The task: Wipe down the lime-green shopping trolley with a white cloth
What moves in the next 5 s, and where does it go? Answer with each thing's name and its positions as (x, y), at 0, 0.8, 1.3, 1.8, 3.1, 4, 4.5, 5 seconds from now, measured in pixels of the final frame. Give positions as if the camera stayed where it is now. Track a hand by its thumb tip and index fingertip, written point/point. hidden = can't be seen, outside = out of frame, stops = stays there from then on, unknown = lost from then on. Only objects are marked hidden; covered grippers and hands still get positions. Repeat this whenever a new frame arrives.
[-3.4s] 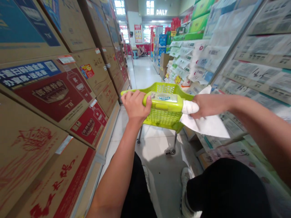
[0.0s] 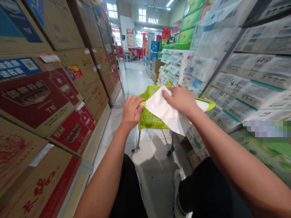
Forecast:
lime-green shopping trolley: (161, 111) (157, 108) (157, 112) (159, 112) (158, 116) (157, 118) (158, 119) (158, 119)
white cloth: (168, 110) (167, 112) (176, 105) (174, 113) (205, 119) (172, 110) (170, 117) (169, 112)
left hand: (144, 106)/(147, 102) (153, 114)/(141, 94) (142, 110)/(142, 99) (146, 113)/(149, 100) (160, 120)/(154, 112) (156, 111)/(149, 116) (155, 109)/(154, 107) (153, 106)/(150, 105)
right hand: (162, 93)/(168, 98) (146, 99)/(155, 104) (162, 107)/(164, 109) (160, 93)/(164, 100) (192, 125)/(197, 122) (166, 84)/(165, 96) (163, 117)/(157, 112) (169, 103)/(175, 105)

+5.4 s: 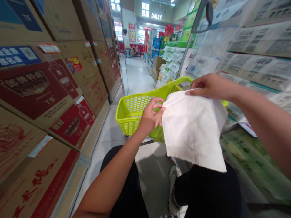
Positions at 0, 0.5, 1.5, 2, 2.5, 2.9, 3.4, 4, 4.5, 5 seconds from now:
white cloth: (193, 127) (182, 118) (183, 119) (167, 121) (190, 110) (197, 112) (185, 104) (188, 106) (185, 109) (188, 106)
left hand: (167, 108)/(163, 103) (150, 109)/(146, 113) (164, 120)/(163, 115) (152, 110)/(148, 114) (151, 111)/(146, 114) (157, 118)/(150, 120) (158, 127)/(148, 122) (156, 124)/(144, 122) (154, 129)/(142, 127) (154, 127)/(142, 125)
right hand: (185, 94)/(192, 94) (168, 107)/(175, 109) (188, 106)/(186, 103) (151, 114)/(157, 119) (195, 100)/(196, 106) (186, 105)/(191, 105) (176, 100)/(178, 93) (182, 105)/(184, 101) (181, 104)/(182, 98) (183, 102)/(184, 98)

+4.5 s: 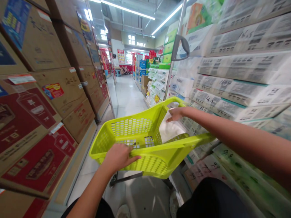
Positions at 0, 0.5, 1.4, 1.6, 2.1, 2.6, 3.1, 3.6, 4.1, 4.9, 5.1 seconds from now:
lime-green shopping trolley: (145, 142) (146, 142) (145, 142) (146, 141) (147, 138) (134, 141) (134, 141) (134, 141) (139, 135) (140, 136) (143, 135)
white cloth: (172, 127) (174, 124) (172, 122) (175, 124) (175, 104) (146, 138) (144, 153) (153, 138) (154, 134) (160, 136) (164, 136)
left hand: (140, 156)/(128, 154) (141, 154)/(128, 152) (142, 156)/(130, 154) (142, 153)/(130, 151) (145, 146)/(139, 137) (142, 134)/(136, 126) (140, 135)/(136, 135) (137, 132)/(135, 126) (134, 133)/(132, 126) (134, 138)/(132, 136) (129, 137)/(124, 143)
right hand: (167, 123)/(168, 116) (169, 121)/(170, 115) (166, 115)/(166, 110) (169, 118)/(169, 115) (179, 94)/(173, 97) (148, 128)/(150, 126) (147, 146)/(142, 142) (147, 119)/(155, 121) (147, 118)/(147, 109) (156, 128)/(166, 128) (159, 128)/(166, 127)

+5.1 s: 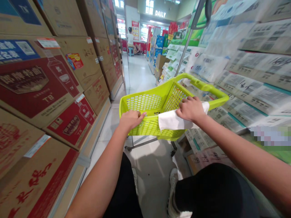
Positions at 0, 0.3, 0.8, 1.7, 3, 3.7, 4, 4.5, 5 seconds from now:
lime-green shopping trolley: (163, 111) (168, 111) (165, 111) (162, 113) (162, 110) (149, 106) (147, 108) (152, 108) (154, 107)
white cloth: (180, 118) (162, 122) (190, 113) (193, 116) (166, 123) (160, 118) (151, 133) (160, 133) (156, 130)
left hand: (146, 114)/(140, 119) (154, 123)/(146, 125) (152, 127)/(146, 122) (147, 124)/(140, 125) (162, 120)/(151, 112) (133, 111)/(132, 115) (132, 112)/(133, 114) (136, 116)/(133, 108) (136, 113)/(135, 104)
right hand: (177, 109)/(183, 110) (152, 118)/(160, 119) (186, 105)/(192, 109) (193, 107)/(194, 109) (161, 116)/(164, 119) (155, 117)/(157, 114) (149, 140)/(154, 132) (147, 139)/(156, 136) (146, 134)/(152, 128)

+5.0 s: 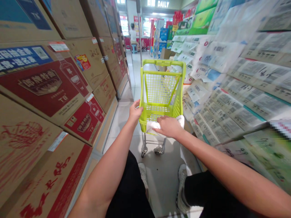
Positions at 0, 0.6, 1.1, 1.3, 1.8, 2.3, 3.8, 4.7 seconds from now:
white cloth: (164, 126) (164, 125) (169, 128) (169, 125) (169, 128) (174, 125) (177, 126) (164, 129)
left hand: (143, 109)/(141, 100) (145, 109)/(143, 103) (149, 110)/(147, 103) (148, 108)/(145, 101) (154, 109)/(151, 102) (152, 108)/(149, 102) (152, 111)/(150, 103) (150, 112)/(148, 104)
right hand: (153, 129)/(159, 123) (155, 129)/(158, 122) (151, 128)/(156, 124) (160, 127)/(166, 123) (155, 125)/(159, 123) (164, 126)/(168, 125) (170, 128)/(171, 127) (150, 128)/(153, 126)

